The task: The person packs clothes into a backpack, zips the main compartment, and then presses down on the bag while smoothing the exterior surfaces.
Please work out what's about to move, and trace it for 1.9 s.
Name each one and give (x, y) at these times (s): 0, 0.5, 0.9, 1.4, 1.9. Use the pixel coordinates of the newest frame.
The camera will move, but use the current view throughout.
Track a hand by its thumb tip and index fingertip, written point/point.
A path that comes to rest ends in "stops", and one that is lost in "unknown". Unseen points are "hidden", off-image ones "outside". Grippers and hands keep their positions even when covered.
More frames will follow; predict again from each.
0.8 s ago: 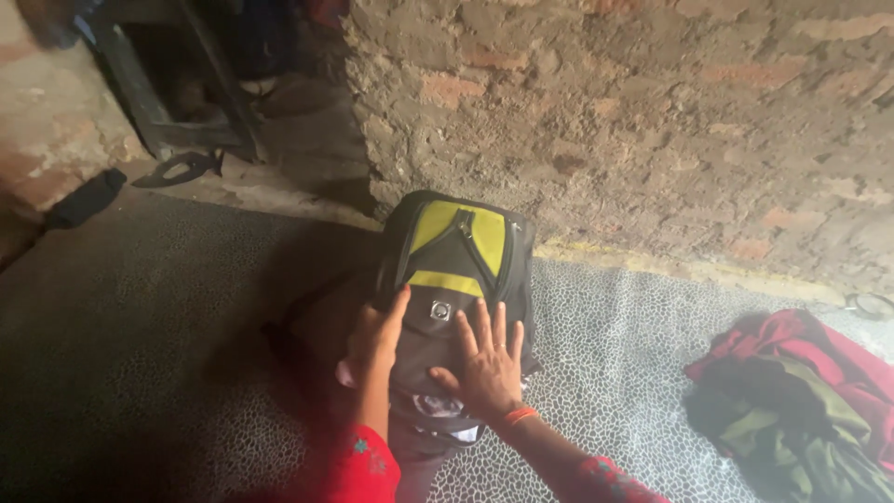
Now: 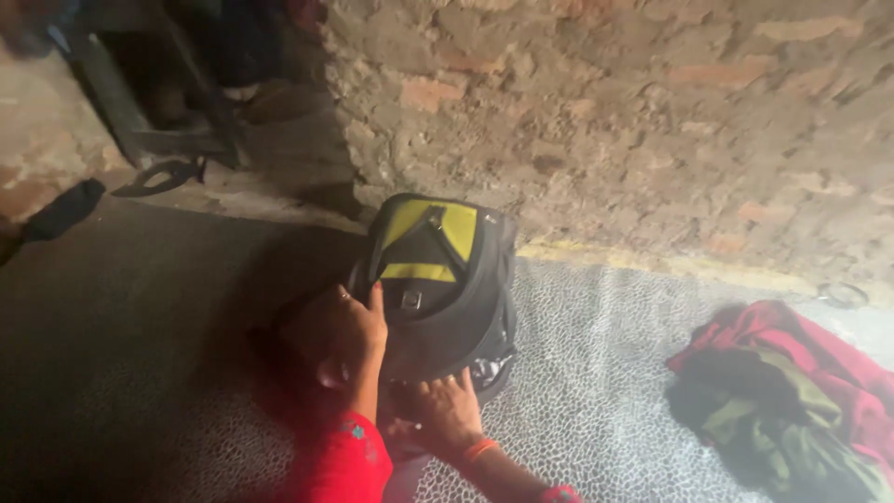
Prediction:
black and yellow backpack: (422, 300) (428, 301) (430, 291) (441, 304) (446, 306)
black and white patterned garment: (444, 394) (461, 407) (449, 404) (474, 406) (480, 407)
left hand: (383, 286)/(345, 283) (473, 381)/(473, 313) (455, 367)/(470, 302) (459, 372)/(472, 309) (478, 387)/(461, 317)
right hand: (393, 428)/(421, 378) (476, 414)/(472, 389) (434, 407)/(462, 373) (483, 431)/(472, 380) (490, 434)/(489, 373)

